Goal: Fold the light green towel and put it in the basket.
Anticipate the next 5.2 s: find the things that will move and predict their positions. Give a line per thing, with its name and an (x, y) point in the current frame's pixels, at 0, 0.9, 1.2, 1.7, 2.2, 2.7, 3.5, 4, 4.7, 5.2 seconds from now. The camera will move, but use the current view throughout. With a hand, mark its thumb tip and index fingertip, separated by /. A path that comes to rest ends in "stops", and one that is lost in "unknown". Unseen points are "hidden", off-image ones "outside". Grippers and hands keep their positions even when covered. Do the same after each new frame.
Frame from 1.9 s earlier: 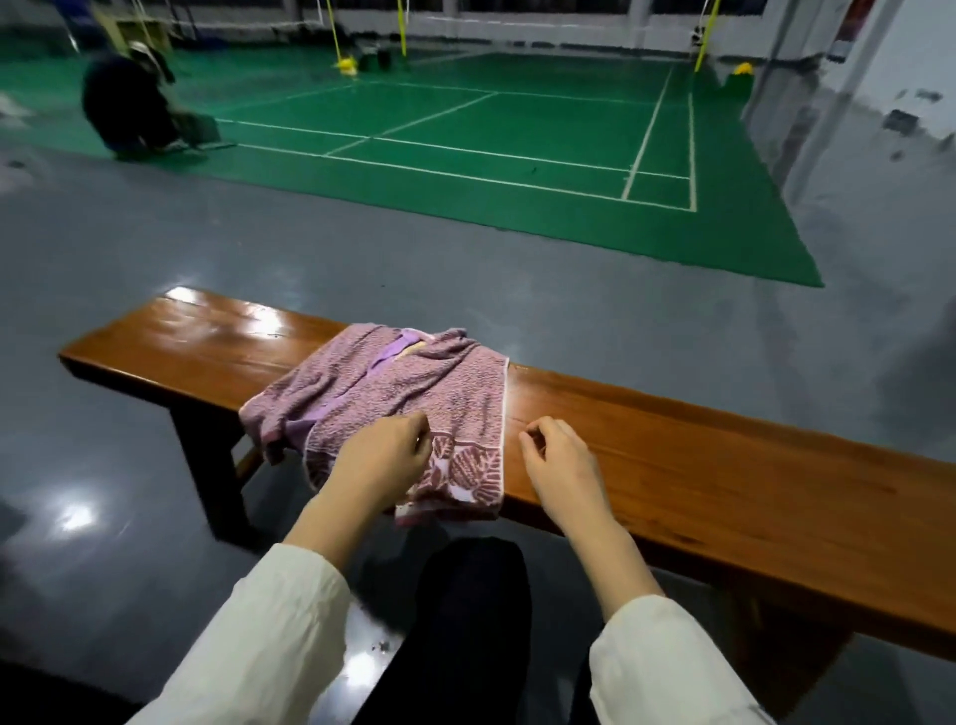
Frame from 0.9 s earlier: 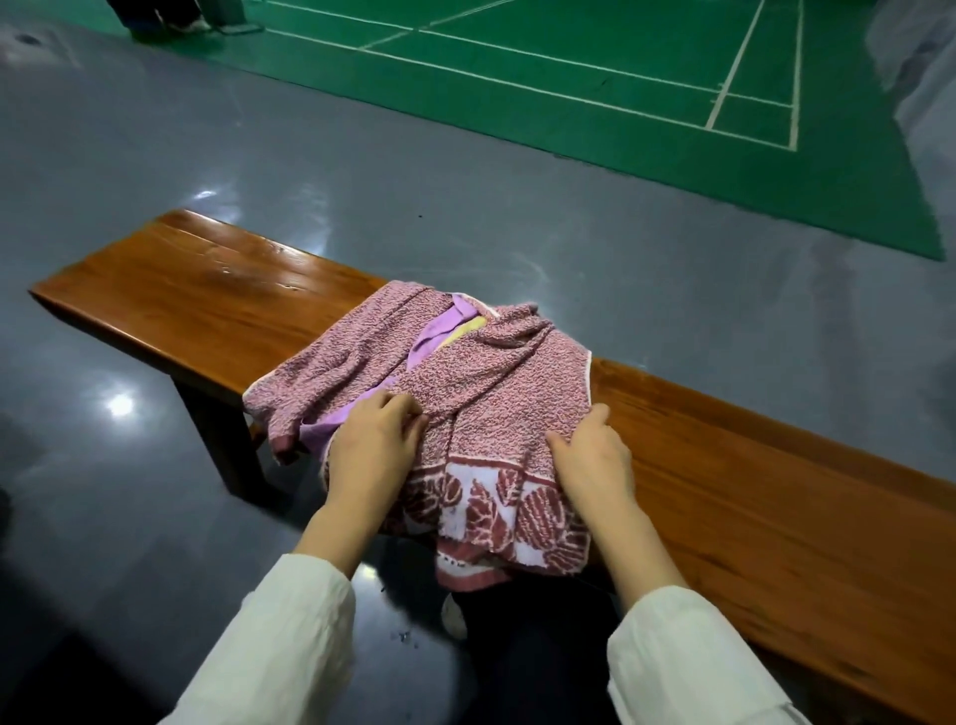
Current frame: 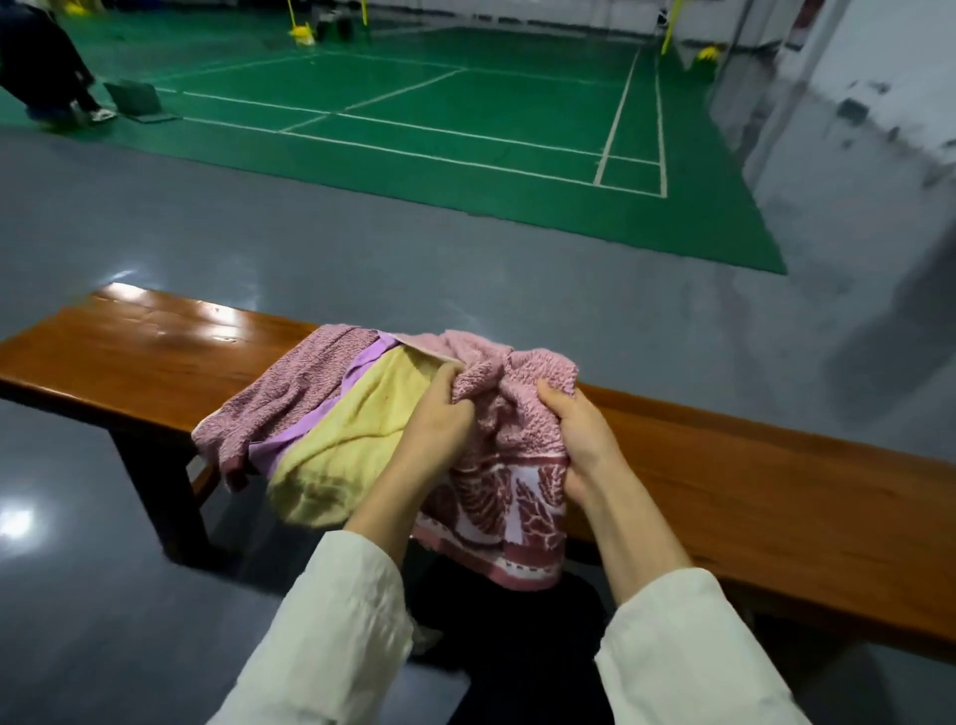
pink towel with leaf-pattern border: (505, 441) (758, 556) (710, 407) (631, 464) (617, 457) (602, 461) (602, 454) (591, 449) (584, 434) (587, 421)
left hand: (465, 410)/(485, 376) (823, 436)/(798, 412) (749, 290)/(711, 238) (670, 435)/(657, 432) (609, 426)/(616, 428) (551, 438)/(563, 441) (540, 438)/(556, 432) (502, 386)/(516, 388) (519, 371)/(526, 378) (629, 453)/(633, 439)
right hand: (529, 388)/(512, 380) (875, 421)/(814, 406) (834, 315)/(801, 297) (661, 403)/(658, 399) (611, 438)/(611, 394) (638, 430)/(635, 429) (634, 414)/(633, 431) (643, 418)/(634, 417) (643, 442)/(629, 434) (620, 438)/(620, 442)

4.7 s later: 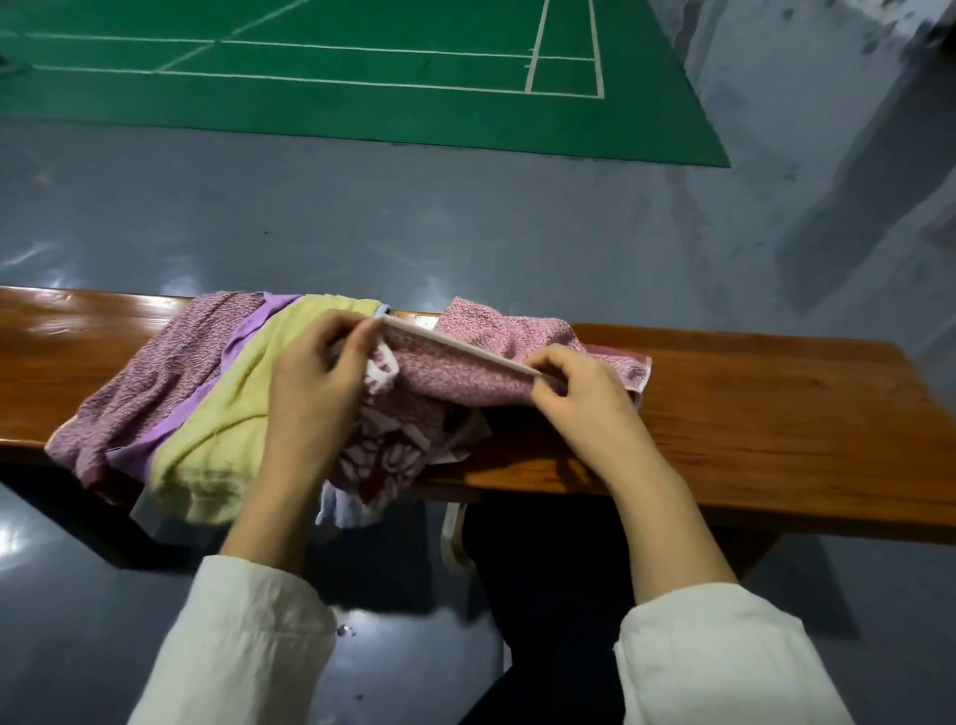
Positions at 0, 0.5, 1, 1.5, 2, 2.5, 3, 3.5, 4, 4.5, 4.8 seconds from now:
pink towel with leaf-pattern border: (463, 381) (464, 366) (464, 390) (443, 403) (497, 397) (507, 423) (518, 432) (521, 428) (520, 418) (532, 380) (560, 320)
left hand: (372, 322)/(381, 329) (513, 394)/(517, 377) (440, 364)/(439, 323) (367, 343)/(361, 361) (485, 353)/(515, 335) (516, 356)/(517, 350) (536, 353)/(524, 366) (516, 392)/(470, 405) (409, 380)/(356, 409) (338, 283)/(318, 291) (302, 143)/(288, 142)
right hand: (533, 378)/(515, 372) (501, 379)/(497, 385) (498, 382)/(505, 388) (514, 389)/(533, 390) (507, 370)/(500, 357) (547, 348)/(542, 332) (548, 351)/(536, 351) (612, 345)/(602, 337) (703, 334)/(698, 326) (788, 261)/(768, 256) outside/(927, 117)

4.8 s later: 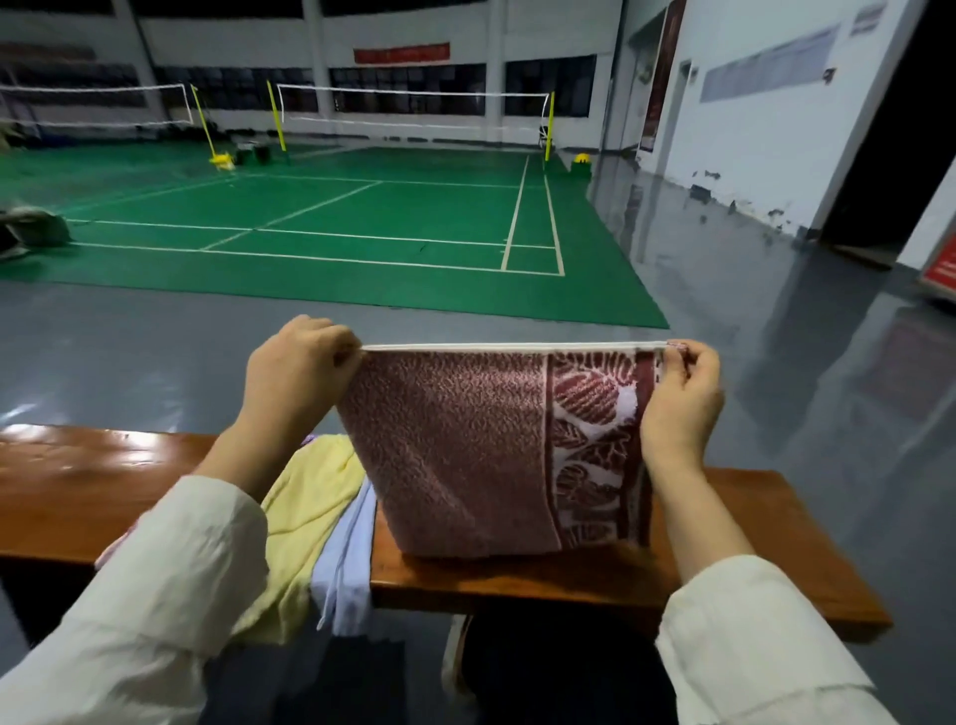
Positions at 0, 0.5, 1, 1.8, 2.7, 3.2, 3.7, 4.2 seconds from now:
pink towel with leaf-pattern border: (500, 448) (501, 465) (519, 450) (507, 540) (496, 539) (496, 532) (477, 532) (483, 530)
left hand: (359, 352)/(351, 352) (371, 326)/(379, 329) (378, 403)/(384, 401) (413, 514)/(419, 516) (401, 486)/(395, 493) (407, 464)/(400, 461) (410, 460)/(412, 456) (434, 458)/(438, 451)
right hand: (682, 346)/(671, 347) (679, 330)/(671, 330) (695, 423)/(685, 417) (410, 533)/(416, 529) (394, 522)/(402, 523) (397, 513)/(402, 515) (426, 468)/(426, 464) (432, 474)/(434, 461)

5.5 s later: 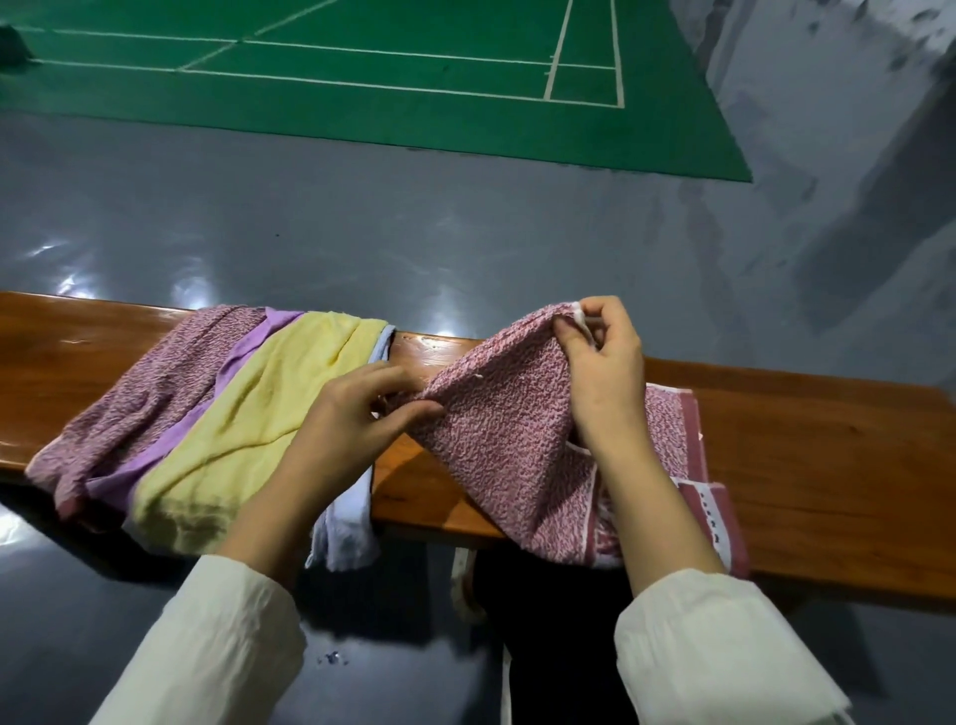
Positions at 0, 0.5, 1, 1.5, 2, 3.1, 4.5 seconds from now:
pink towel with leaf-pattern border: (545, 441) (552, 396) (574, 417) (587, 290) (512, 497) (515, 464) (889, 563)
left hand: (444, 408)/(432, 405) (442, 297)/(433, 294) (490, 83)/(507, 87) (468, 203)/(474, 232) (446, 408)/(447, 437) (490, 427)/(457, 440) (783, 424)/(758, 459)
right hand: (559, 313)/(569, 312) (637, 260)/(649, 270) (800, 103)/(821, 120) (760, 215)/(767, 239) (569, 468)/(561, 451) (540, 446)/(568, 445) outside

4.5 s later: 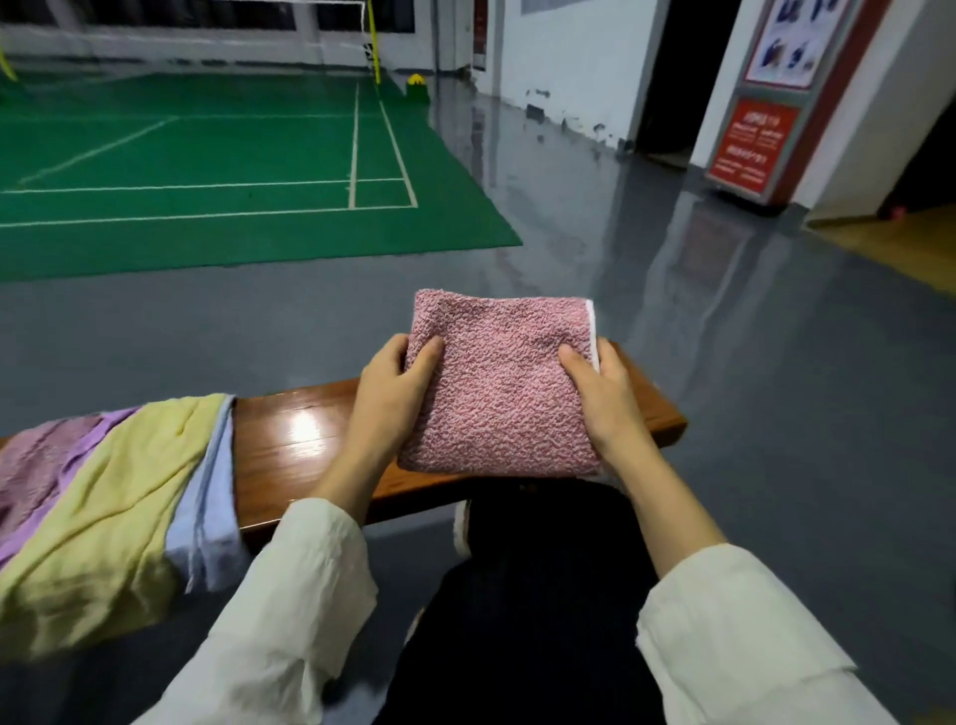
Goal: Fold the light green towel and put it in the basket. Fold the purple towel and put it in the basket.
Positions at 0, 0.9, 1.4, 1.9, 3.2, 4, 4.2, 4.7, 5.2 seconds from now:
pink towel with leaf-pattern border: (502, 386) outside outside outside outside hidden hidden hidden hidden
pale yellow-green towel: (112, 523) (112, 523) (112, 523) (112, 523) (112, 523) (112, 523) (112, 523) (112, 523) (141, 474)
left hand: (438, 337)/(438, 359) outside outside outside outside (485, 363)/(472, 369) (299, 403)/(288, 416) (118, 488)/(112, 493) (100, 474)/(88, 477)
right hand: (563, 344)/(559, 338) outside outside outside outside (557, 368)/(555, 370) (403, 383)/(407, 382) (226, 445)/(237, 446) (183, 445)/(212, 450)

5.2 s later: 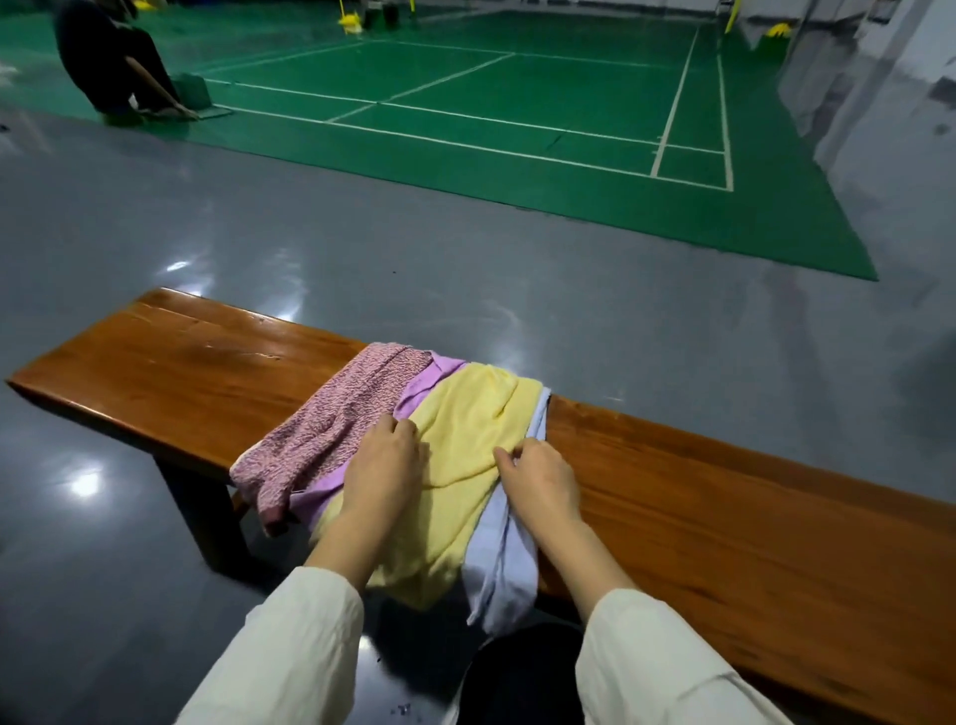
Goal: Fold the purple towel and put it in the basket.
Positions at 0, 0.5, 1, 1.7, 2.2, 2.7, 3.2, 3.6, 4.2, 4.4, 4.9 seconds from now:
pale yellow-green towel: (453, 456) (472, 461) (515, 501) (756, 636) (723, 605) (697, 589) (641, 552) (680, 580) (705, 603) (716, 625) (732, 631)
left hand: (420, 435)/(408, 430) (449, 401)/(465, 412) (552, 403)/(558, 422) (777, 531)/(709, 460) (723, 554)/(714, 541) (719, 552)/(727, 511) (624, 457)/(611, 431) (787, 566)/(749, 544) (745, 578)/(710, 504) (712, 539)/(721, 545) (747, 542)/(740, 540)
right hand: (497, 443)/(514, 454) (540, 419)/(537, 421) (556, 413)/(518, 404) (829, 589)/(777, 572) (803, 570)/(787, 555) (686, 528)/(647, 550) (763, 504)/(727, 480) (783, 505)/(756, 491) (773, 534)/(777, 554) (773, 554)/(773, 540) (796, 536)/(781, 542)

